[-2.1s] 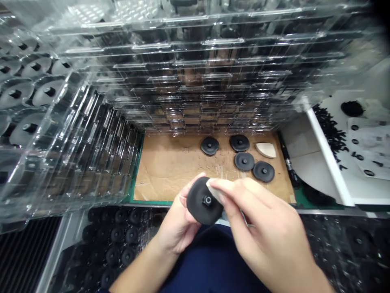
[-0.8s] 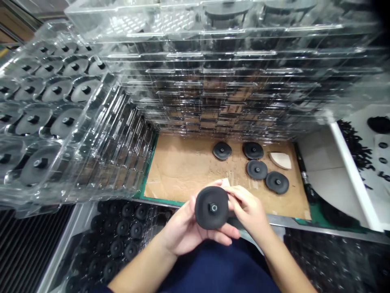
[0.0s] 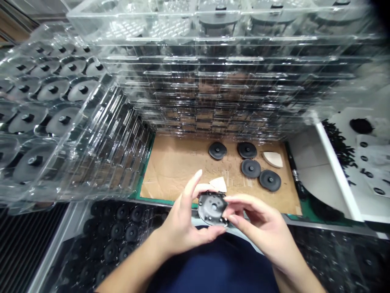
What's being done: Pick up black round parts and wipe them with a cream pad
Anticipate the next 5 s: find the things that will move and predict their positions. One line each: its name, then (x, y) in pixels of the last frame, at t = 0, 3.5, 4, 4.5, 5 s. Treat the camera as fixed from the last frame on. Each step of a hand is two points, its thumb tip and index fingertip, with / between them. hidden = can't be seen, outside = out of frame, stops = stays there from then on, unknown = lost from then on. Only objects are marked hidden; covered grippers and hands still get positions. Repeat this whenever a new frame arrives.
black round part: hidden hidden outside (274, 193) (190, 179)
right hand: (226, 216)/(222, 202) (283, 155)/(262, 148) unknown

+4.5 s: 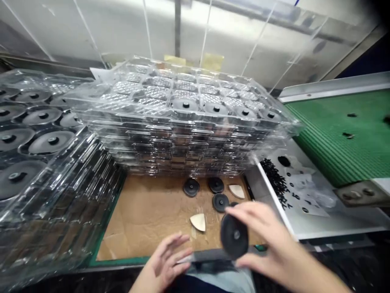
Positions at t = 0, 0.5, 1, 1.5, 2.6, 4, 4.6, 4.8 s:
black round part: (235, 236) (167, 230) (158, 228) (177, 238) hidden (182, 258) (214, 273) (211, 279)
cream wedge-shaped pad: (198, 221) (198, 221) (195, 206) (167, 254) (221, 238) (171, 276) (205, 231) (223, 232)
right hand: (238, 252)/(233, 205) (204, 226)/(204, 209) (192, 212)/(188, 206) (181, 253)/(166, 243) (231, 247)/(216, 247) (186, 270)/(169, 258) (221, 242)/(206, 234) (225, 230)/(215, 222)

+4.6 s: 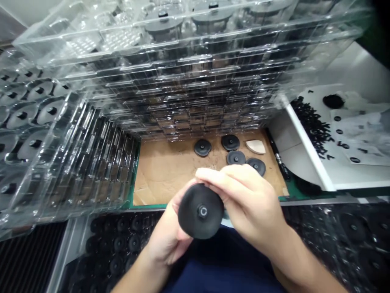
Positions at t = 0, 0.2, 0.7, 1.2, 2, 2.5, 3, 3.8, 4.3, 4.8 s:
black round part: (201, 212) (198, 217) (197, 201) (184, 208) (186, 218) (189, 218) (191, 217) (176, 197) (184, 206) (194, 220)
cream wedge-shaped pad: (204, 178) (229, 180) (235, 193) (177, 194) (219, 208) (201, 199) (171, 200) (159, 214) (198, 201) (173, 207)
left hand: (199, 230)/(204, 184) (190, 225)/(196, 186) (182, 205)/(200, 181) (188, 209)/(191, 183) (175, 223)/(195, 195) unknown
right hand: (223, 188)/(205, 181) (231, 179)/(220, 172) (234, 193)/(228, 185) (192, 211)/(178, 194) (222, 196)/(215, 193) (202, 206)/(185, 209) (196, 195)/(177, 200) (166, 218)/(152, 211) (207, 206)/(190, 198) (197, 203)/(177, 211)

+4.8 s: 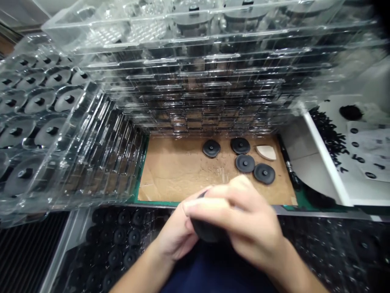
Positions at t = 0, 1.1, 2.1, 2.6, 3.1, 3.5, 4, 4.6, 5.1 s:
black round part: (208, 223) (192, 207) (193, 202) (199, 215) (185, 207) (190, 206) (175, 207) (171, 205) (175, 201)
cream wedge-shaped pad: (190, 208) (197, 196) (196, 220) (196, 198) (216, 211) (201, 197) (224, 224) (183, 200) (197, 217)
left hand: (206, 218)/(218, 194) (179, 218)/(194, 182) (198, 216)/(197, 181) (194, 212)/(204, 186) (168, 214)/(189, 184) (181, 222)/(189, 184) (170, 224)/(177, 184) (158, 223)/(173, 181) (161, 220)/(177, 177)
right hand: (216, 206)/(192, 212) (206, 197)/(188, 194) (194, 217)/(179, 212) (220, 200)/(196, 200) (216, 206)/(209, 203) (208, 201)/(192, 192) (225, 215)/(216, 212) (185, 202)/(176, 191) (200, 208)/(188, 204)

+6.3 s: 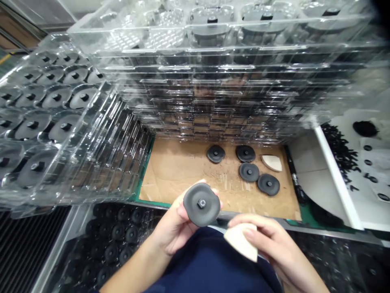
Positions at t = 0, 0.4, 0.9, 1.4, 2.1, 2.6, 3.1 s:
black round part: (202, 204) (200, 202) (206, 206) (205, 199) (203, 190) (201, 204) (197, 222)
cream wedge-shaped pad: (242, 241) (201, 221) (222, 195) (193, 198) (201, 197) (225, 204) (175, 202)
left hand: (193, 209)/(205, 182) (205, 213)/(207, 182) (204, 212)/(210, 183) unknown
right hand: (246, 231)/(234, 230) (208, 218)/(189, 207) (225, 207)/(209, 195) (211, 197)/(190, 194) (213, 206)/(198, 194) (225, 208)/(211, 200) (195, 201)/(176, 202)

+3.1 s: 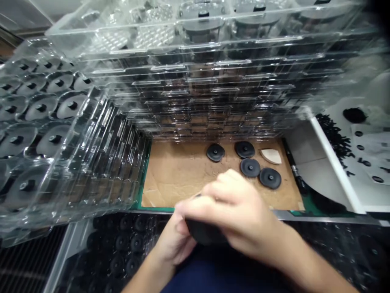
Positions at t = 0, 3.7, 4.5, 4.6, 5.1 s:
black round part: (205, 225) (152, 26) stops
black round part: hidden (259, 203) (177, 192) (177, 192) (193, 186)
cream wedge-shaped pad: (184, 210) (200, 183) (200, 190) (201, 192) (214, 171)
right hand: (205, 206)/(184, 209) (269, 222)/(246, 180) (203, 194)/(198, 187) (202, 195)/(197, 183) (213, 179)/(205, 168)

